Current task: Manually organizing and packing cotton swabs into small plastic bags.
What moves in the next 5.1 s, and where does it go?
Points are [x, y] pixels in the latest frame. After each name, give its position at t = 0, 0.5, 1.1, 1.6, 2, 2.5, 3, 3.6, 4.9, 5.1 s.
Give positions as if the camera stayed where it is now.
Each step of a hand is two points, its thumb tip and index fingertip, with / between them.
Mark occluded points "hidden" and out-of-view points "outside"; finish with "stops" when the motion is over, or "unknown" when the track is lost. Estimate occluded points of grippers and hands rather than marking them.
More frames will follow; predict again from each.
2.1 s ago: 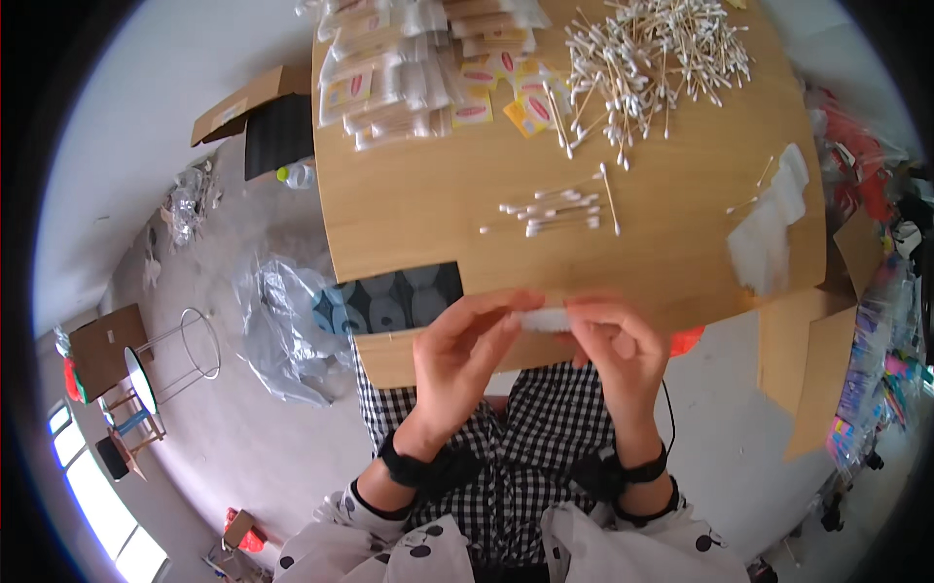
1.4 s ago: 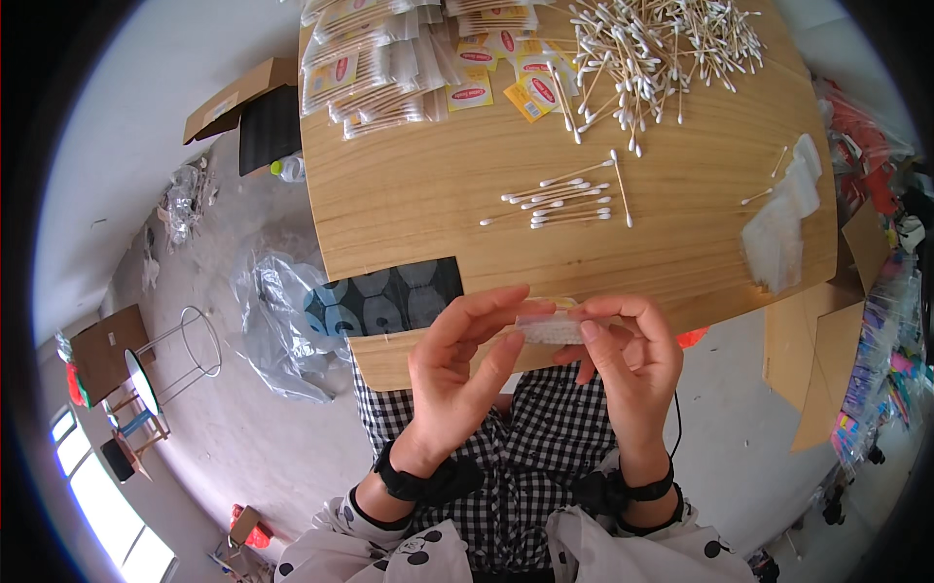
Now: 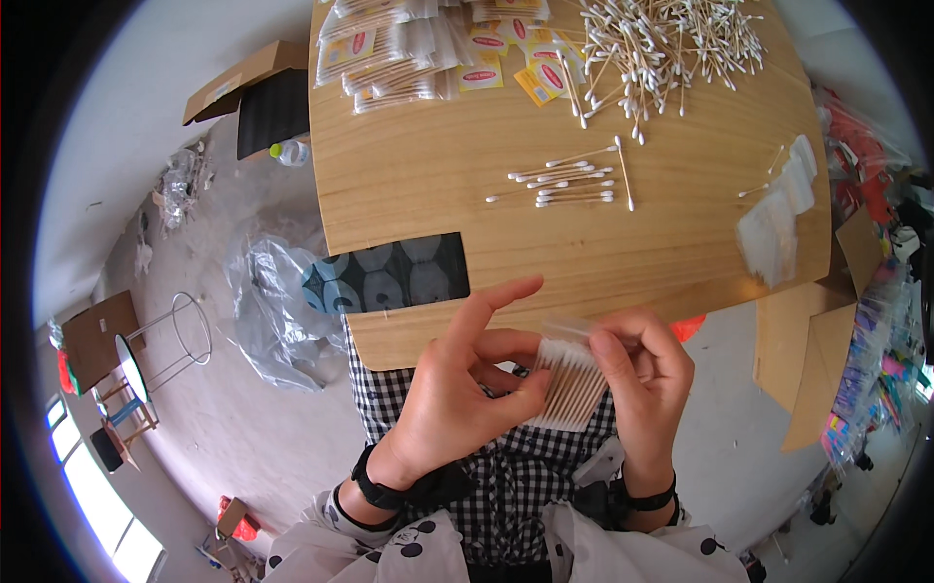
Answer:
clear bag of cotton swabs with yellow label: [569, 379] [567, 382] [546, 326] [555, 334] [577, 338] [573, 382] [550, 368] [572, 365] stops
left hand: [532, 383]/[521, 282] [543, 381]/[531, 291] [524, 351]/[532, 328] [517, 348]/[527, 326] [524, 379]/[529, 332] [545, 433]/[568, 370] [545, 404]/[538, 388] [537, 403]/[551, 390] [536, 400]/[567, 370] [534, 395]/[567, 368]
right hand: [595, 333]/[595, 337] [597, 331]/[596, 335] [562, 353]/[573, 338] [585, 338]/[584, 332] [603, 391]/[614, 380] [639, 402]/[633, 385] [616, 346]/[597, 366] [597, 348]/[580, 376] [603, 331]/[576, 359] [602, 330]/[579, 362]

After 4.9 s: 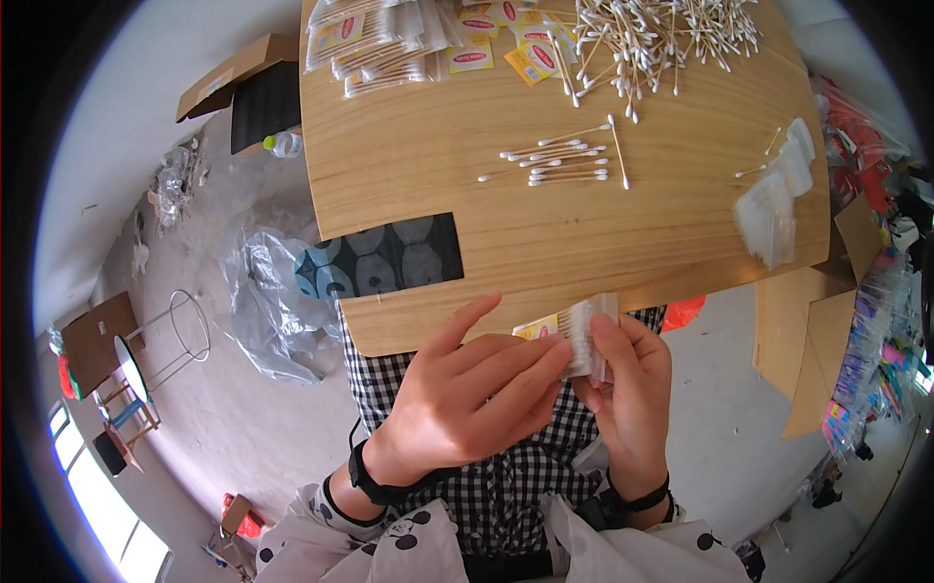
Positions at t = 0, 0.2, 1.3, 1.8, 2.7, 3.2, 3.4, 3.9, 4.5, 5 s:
clear bag of cotton swabs with yellow label: [569, 341] [566, 342] [547, 300] [550, 283] [555, 278] [564, 291] [568, 293] [560, 302] [557, 306] [555, 289]
left hand: [534, 382]/[565, 351] [532, 377]/[565, 348] [525, 319]/[536, 261] [523, 299]/[533, 280] [519, 289]/[519, 243] [526, 313]/[520, 293] [529, 317]/[523, 295] [535, 323]/[522, 304] [533, 321]/[513, 277] [520, 304]/[526, 257]
right hand: [601, 311]/[575, 340] [601, 310]/[577, 343] [572, 317]/[578, 293] [564, 292]/[567, 282] [596, 256]/[585, 252] [586, 284]/[581, 258] [579, 305]/[585, 272] [566, 325]/[580, 286] [573, 325]/[590, 287] [559, 302]/[567, 275]

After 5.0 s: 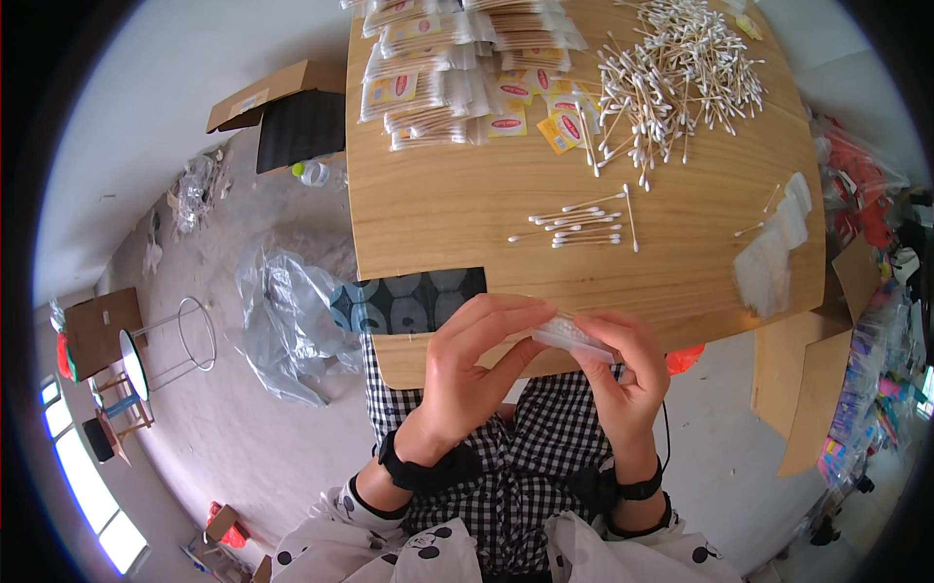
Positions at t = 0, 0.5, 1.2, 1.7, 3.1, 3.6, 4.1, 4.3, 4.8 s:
clear bag of cotton swabs with yellow label: [569, 338] [567, 335] [556, 338] [560, 335] [562, 371] [558, 390] [568, 400] [563, 405] [582, 446]
left hand: [537, 350]/[546, 310] [538, 347]/[552, 326] [549, 350]/[544, 330] [539, 346]/[548, 326] [546, 378]/[545, 364] [560, 398]/[551, 373] [566, 416]/[557, 391] [563, 422]/[562, 378] [552, 458]/[565, 433]
right hand: [571, 349]/[580, 327] [578, 342]/[580, 337] [563, 347]/[569, 328] [587, 342]/[581, 325] [571, 384]/[576, 373] [587, 385]/[595, 382] [596, 397]/[605, 394] [600, 407]/[611, 408] [572, 471]/[594, 480]

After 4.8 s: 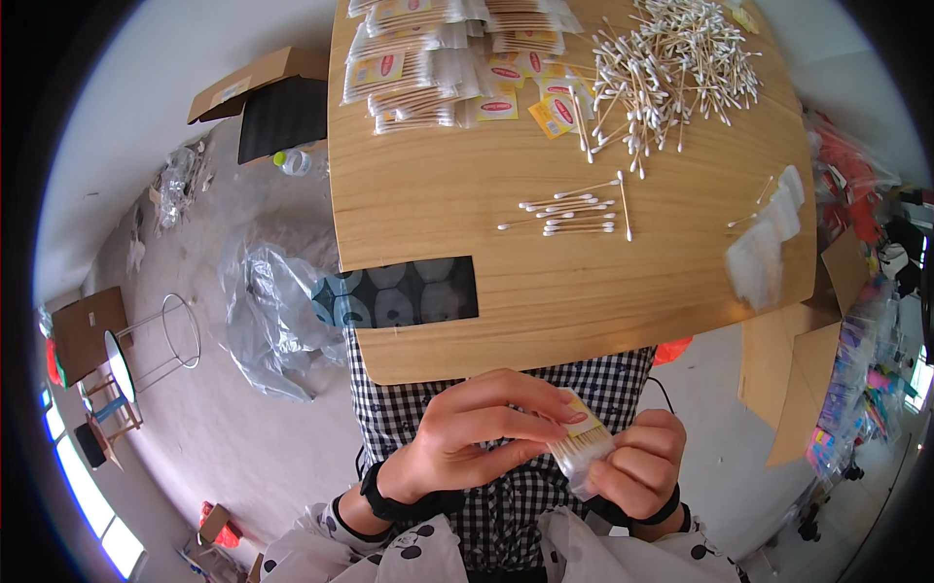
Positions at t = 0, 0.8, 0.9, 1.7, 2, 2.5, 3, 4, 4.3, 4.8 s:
clear bag of cotton swabs with yellow label: [578, 442] [565, 425] [567, 424] [581, 448] [567, 453] [556, 410] [578, 401] [591, 386] [591, 390] [595, 409]
left hand: [548, 454]/[562, 429] [550, 445]/[548, 392] [551, 445]/[547, 391] [564, 488]/[563, 397] [551, 466]/[552, 415] [561, 431]/[544, 382] [540, 437]/[527, 404] [533, 424]/[525, 398] [531, 416]/[521, 396] [542, 438]/[527, 416]
right hand: [568, 467]/[592, 476] [603, 431]/[616, 419] [611, 426]/[616, 411] [578, 380]/[559, 390] [567, 388]/[546, 397] [557, 432]/[566, 379] [586, 419]/[583, 376] [587, 405]/[606, 362] [575, 413]/[606, 367] [589, 434]/[616, 378]

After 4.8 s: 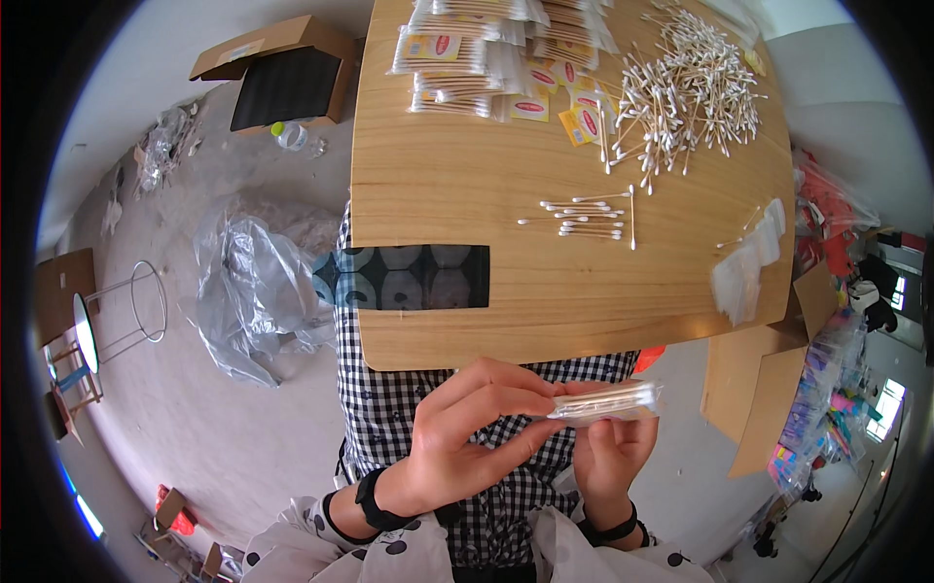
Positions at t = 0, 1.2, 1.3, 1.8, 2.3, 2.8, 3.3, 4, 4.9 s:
clear bag of cotton swabs with yellow label: [601, 402] [598, 385] [598, 375] [578, 351] [569, 317] [563, 320] [668, 32] [631, 2] [631, 2]
left hand: [550, 429]/[543, 406] [551, 437]/[562, 394] [548, 435]/[562, 396] [526, 392]/[559, 369] [541, 337]/[558, 311] [538, 337]/[548, 316] [285, 307]/[269, 293] [339, 331]/[343, 325] [447, 367]/[452, 333]
right hand: [593, 426]/[617, 375] [600, 405]/[585, 364] [603, 396]/[586, 359] [605, 345]/[565, 331] [570, 331]/[577, 320] [574, 330]/[579, 327] [690, 55]/[688, 57] [746, 209]/[759, 205] [757, 287]/[750, 286]

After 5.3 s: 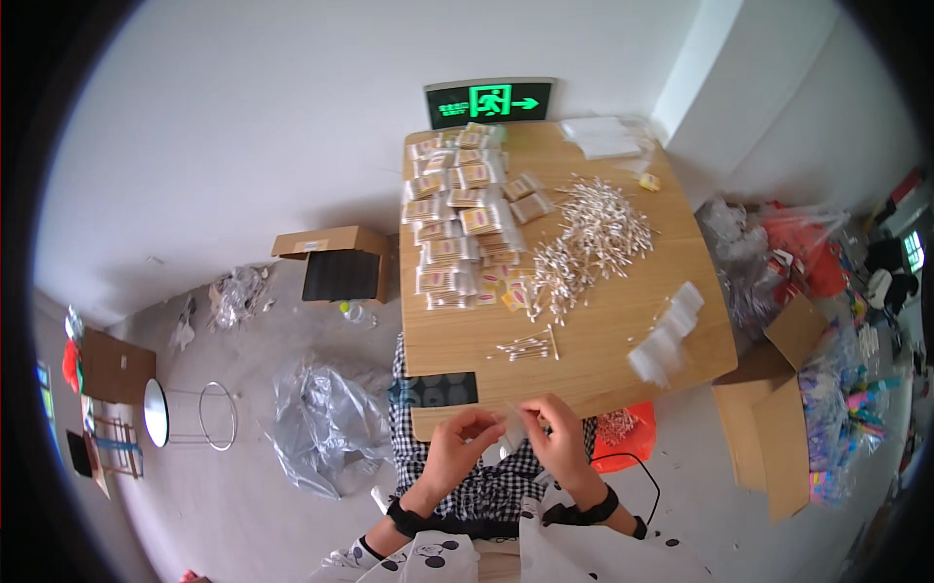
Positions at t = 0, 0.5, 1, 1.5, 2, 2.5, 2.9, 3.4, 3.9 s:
empty clear plastic bag: [514, 429] [465, 412] [470, 427] [467, 438] [455, 466] [443, 468] [414, 446] hidden hidden
left hand: [495, 431]/[493, 410] [464, 426]/[467, 426] [476, 435]/[469, 443] [464, 460]/[448, 423] [459, 474]/[446, 441] [463, 480]/[454, 451] [424, 454]/[412, 437] [407, 409]/[406, 382] [411, 416]/[415, 371]
right hand: [523, 410]/[526, 408] [476, 424]/[474, 409] [479, 421]/[473, 419] [474, 436]/[475, 431] [456, 461]/[454, 452] [449, 471]/[449, 461] [447, 483]/[455, 465] [463, 464]/[468, 444] [504, 431]/[509, 413]

